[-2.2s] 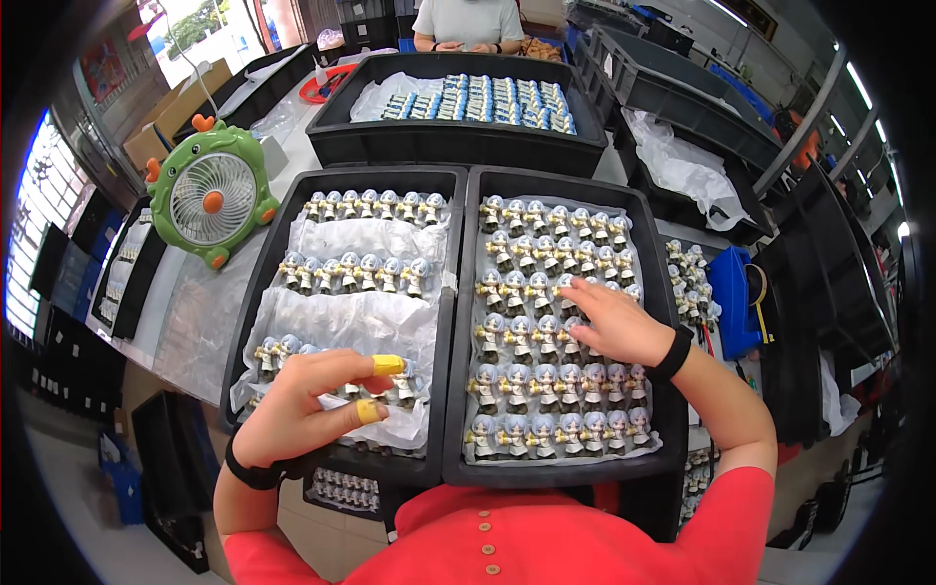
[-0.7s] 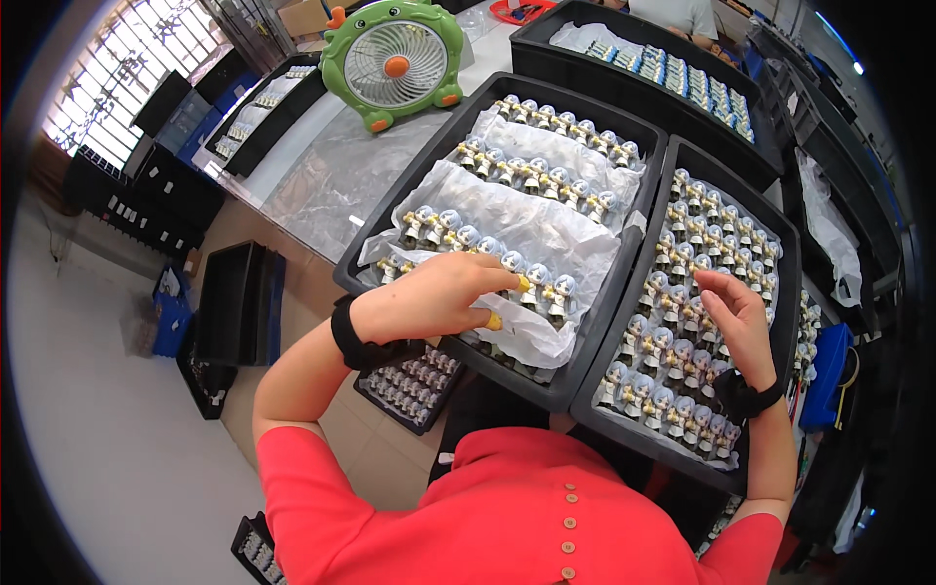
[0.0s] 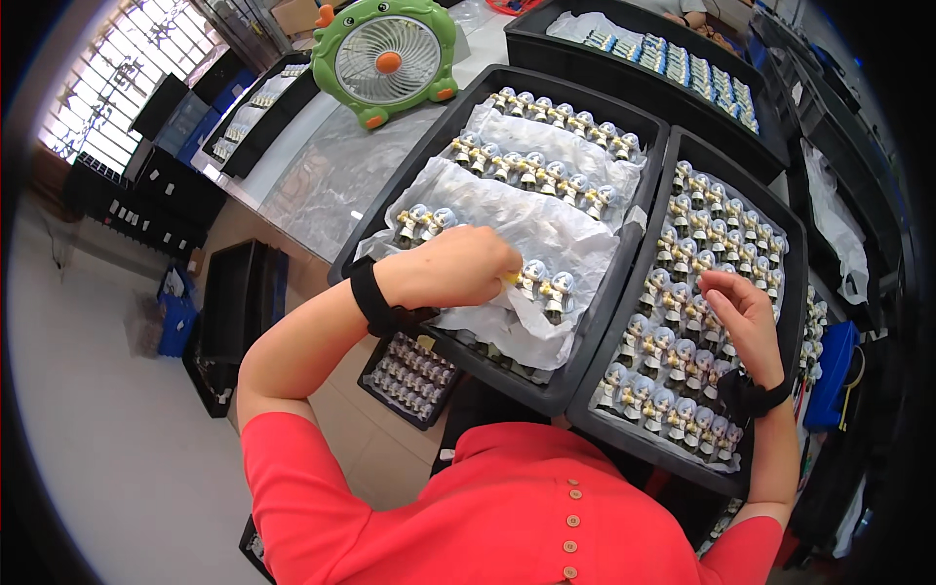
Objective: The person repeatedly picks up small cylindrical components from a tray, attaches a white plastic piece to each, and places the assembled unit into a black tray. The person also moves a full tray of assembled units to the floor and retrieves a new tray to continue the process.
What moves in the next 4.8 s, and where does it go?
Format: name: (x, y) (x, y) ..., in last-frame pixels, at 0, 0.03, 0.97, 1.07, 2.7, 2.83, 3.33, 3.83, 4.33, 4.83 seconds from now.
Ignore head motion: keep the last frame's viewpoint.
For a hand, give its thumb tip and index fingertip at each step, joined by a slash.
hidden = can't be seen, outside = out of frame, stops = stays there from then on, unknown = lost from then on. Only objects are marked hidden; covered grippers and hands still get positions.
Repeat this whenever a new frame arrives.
small white-haired figurine: (613, 386) (613, 386) (613, 386) (613, 386) (613, 386) (613, 386) (613, 386) (613, 386) (611, 385) (653, 353)
white tissue paper sheet: (512, 325) (512, 325) (505, 323) (506, 322) (489, 315) (473, 307) (468, 295) stops
left hand: (487, 278)/(494, 274) (486, 280)/(493, 275) (480, 282)/(491, 278) (480, 283)/(491, 280) (499, 392)/(527, 347) (500, 386)/(528, 346) (545, 372)/(580, 313) (681, 211)/(693, 207) (659, 211)/(675, 205) (682, 281)/(695, 263)
right hand: (712, 293)/(704, 277) (711, 293)/(703, 277) (711, 298)/(702, 278) (712, 298)/(702, 279) (699, 299)/(691, 280) (697, 297)/(691, 280) (704, 298)/(697, 284) (704, 300)/(697, 285) (627, 394)/(628, 369) (658, 369)/(666, 334)

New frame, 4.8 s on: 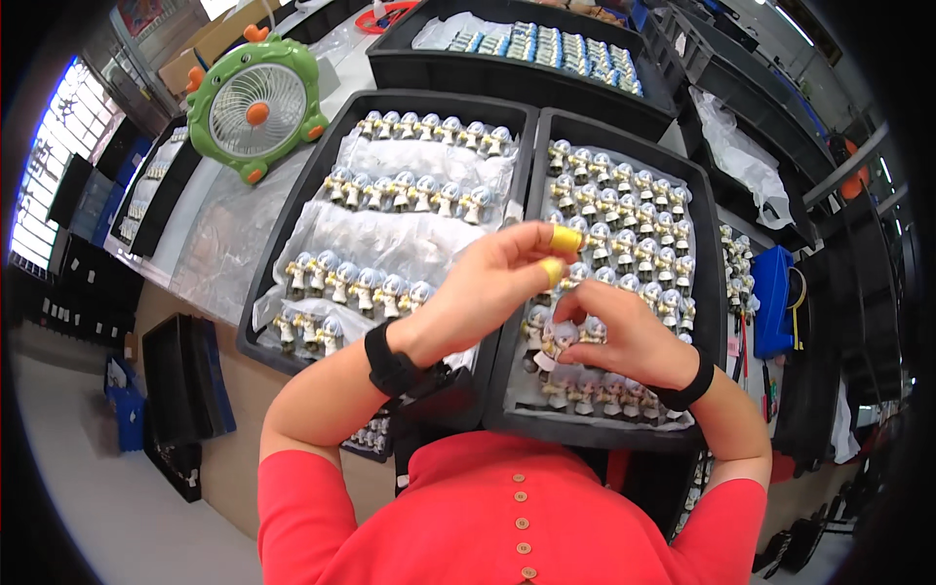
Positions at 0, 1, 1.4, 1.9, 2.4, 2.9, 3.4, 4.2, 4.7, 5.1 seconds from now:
small white-haired figurine: (556, 344) (577, 283) (579, 276) (577, 275) (576, 269) (580, 272) (578, 280) (578, 273) stops
left hand: (564, 268)/(578, 245) (572, 311)/(568, 248) (571, 302)/(572, 245) (572, 297)/(576, 245) (558, 256)/(572, 233) (545, 252)/(547, 227) (553, 248)/(574, 243) (552, 236)/(593, 251) (553, 236)/(592, 246) (550, 240)/(586, 247)
right hand: (569, 356)/(567, 321) (591, 289)/(582, 258) (593, 292)/(588, 247) (593, 289)/(589, 252) (572, 319)/(580, 238) (574, 318)/(586, 244) (574, 326)/(592, 237) (569, 329)/(620, 210) (572, 323)/(610, 213) (573, 323)/(601, 217)

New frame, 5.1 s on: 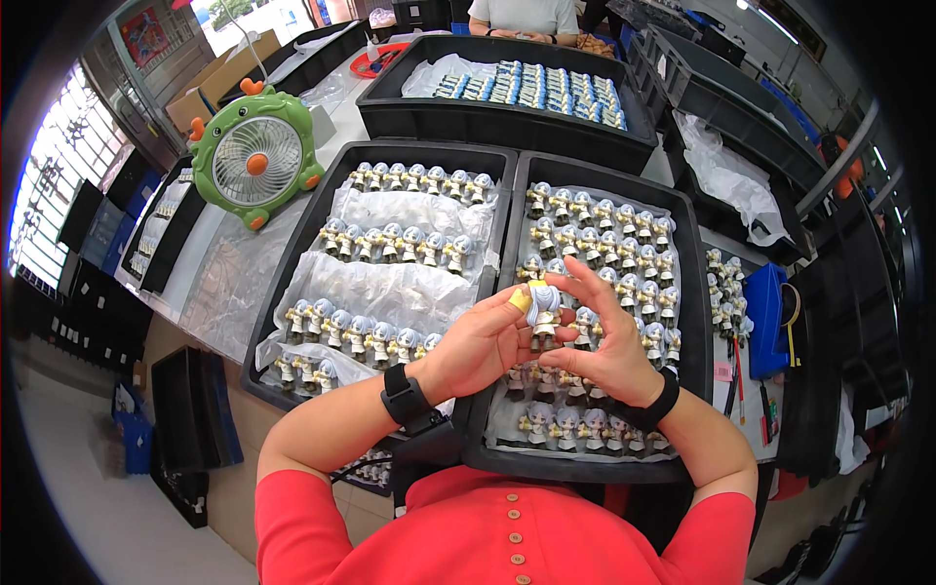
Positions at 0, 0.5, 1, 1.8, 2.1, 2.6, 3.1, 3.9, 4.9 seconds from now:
small white-haired figurine: (543, 313) (546, 315) (545, 316) (328, 368) (329, 370) (331, 373) (317, 376) hidden hidden
white tissue paper sheet: (355, 371) (355, 371) (355, 371) (355, 371) (355, 371) (355, 371) (364, 398) (376, 373) (379, 384)
left hand: (520, 285)/(559, 288) (518, 287)/(556, 298) (518, 282)/(555, 295) (354, 381)/(345, 350) (363, 392)/(353, 363) (348, 385)/(335, 365) (347, 387)/(334, 356) (364, 384)/(359, 352) (366, 376)/(379, 341)
right hand: (547, 363)/(570, 258) (553, 350)/(562, 268) (553, 353)/(552, 281) (558, 358)/(548, 303) (566, 352)/(554, 311) (529, 385)/(521, 371) (428, 398)/(426, 394) (455, 330)/(459, 330) (443, 341)/(451, 337)

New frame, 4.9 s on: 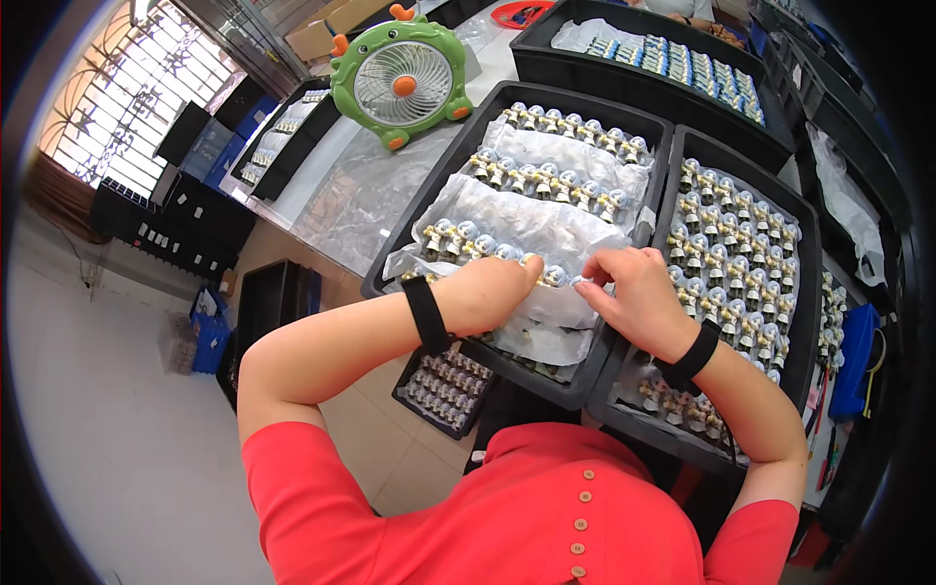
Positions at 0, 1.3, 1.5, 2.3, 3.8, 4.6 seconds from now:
small white-haired figurine: (652, 390) (692, 328) (694, 296) (688, 288) (693, 293) (697, 285)
white tissue paper sheet: (541, 306) (522, 293) stops
left hand: (497, 307)/(519, 274) (699, 288)/(705, 290) (692, 269)/(713, 269) (687, 286)/(694, 247) (696, 294)/(705, 256) (686, 265)/(701, 253)
right hand: (589, 285)/(596, 283) (706, 340)/(710, 306) (708, 306)/(705, 270) (685, 323)/(698, 251) (680, 319)/(717, 264) (681, 321)/(719, 259)

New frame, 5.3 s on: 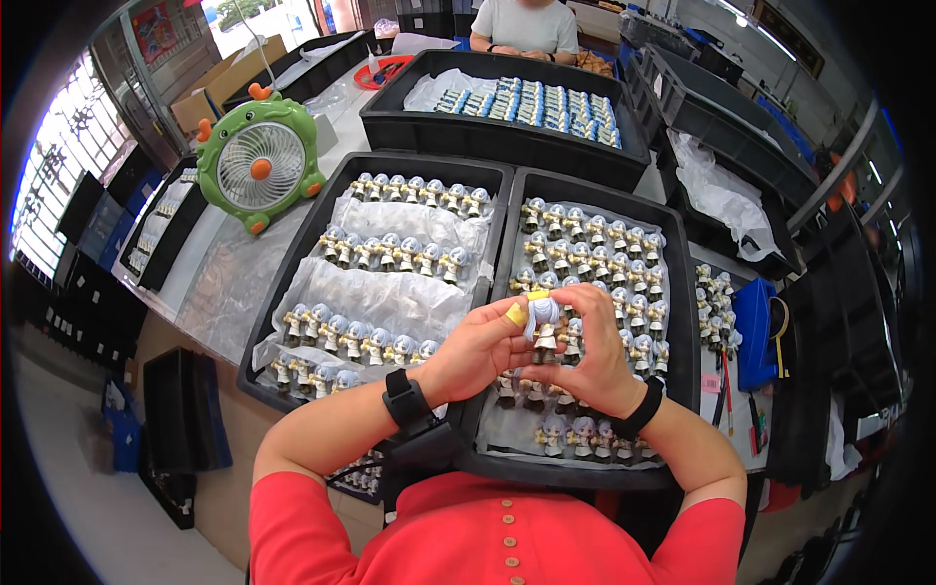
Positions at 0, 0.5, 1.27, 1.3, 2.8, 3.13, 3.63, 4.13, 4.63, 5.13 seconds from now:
small white-haired figurine: (544, 325) (544, 327) (537, 331) (537, 331) (430, 340) (373, 388) (379, 387) (370, 388) (359, 384) (360, 386)
left hand: (517, 300)/(551, 300) (521, 303)/(552, 299) (532, 315)/(555, 297) (532, 315)/(555, 298) (452, 367)/(460, 327) (373, 411)/(377, 380) (364, 400)/(381, 367) (358, 400)/(369, 366) (354, 393)/(369, 368) (350, 389)/(367, 362)
right hand: (528, 372)/(558, 297) (529, 372)/(553, 296) (534, 371)/(546, 302) (535, 371)/(545, 302) (541, 369)/(545, 303) (548, 361)/(549, 304) (550, 368)/(549, 354) (564, 440)/(555, 418) (562, 430)/(555, 405) (561, 420)/(557, 395)

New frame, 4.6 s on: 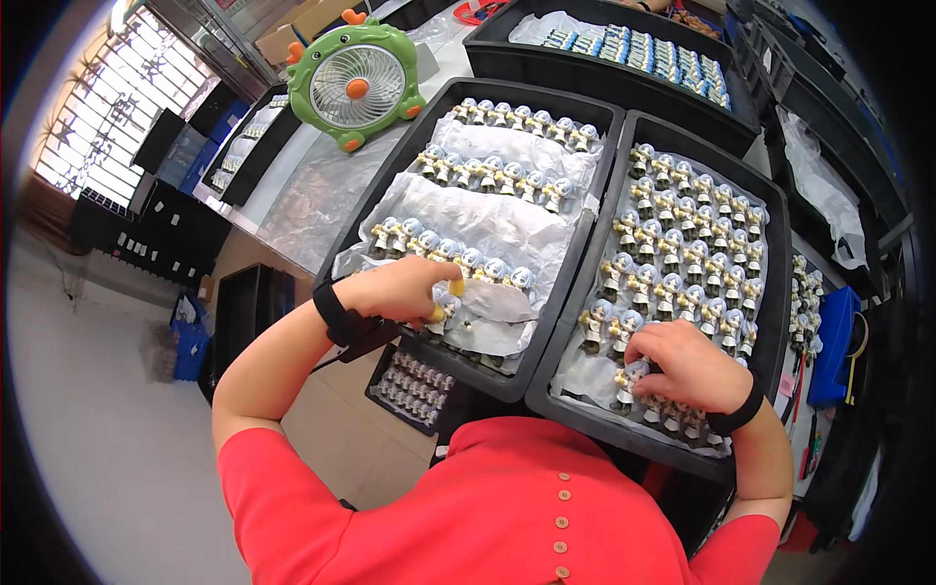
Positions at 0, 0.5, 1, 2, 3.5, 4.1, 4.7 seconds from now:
small white-haired figurine: (629, 383) (636, 372) (642, 318) (650, 276) (653, 266) (652, 267) (646, 276)
left hand: (435, 312)/(454, 289) (431, 307)/(454, 282) (631, 305)/(640, 266) (631, 261)/(653, 244) (638, 268)/(650, 241) (632, 267)/(649, 252) (630, 268)/(647, 254)
right hand: (639, 390)/(639, 362) (641, 379)/(644, 351) (646, 333)/(654, 294) (629, 334)/(656, 245) (633, 320)/(657, 235) (631, 319)/(657, 241) (625, 327)/(655, 251)

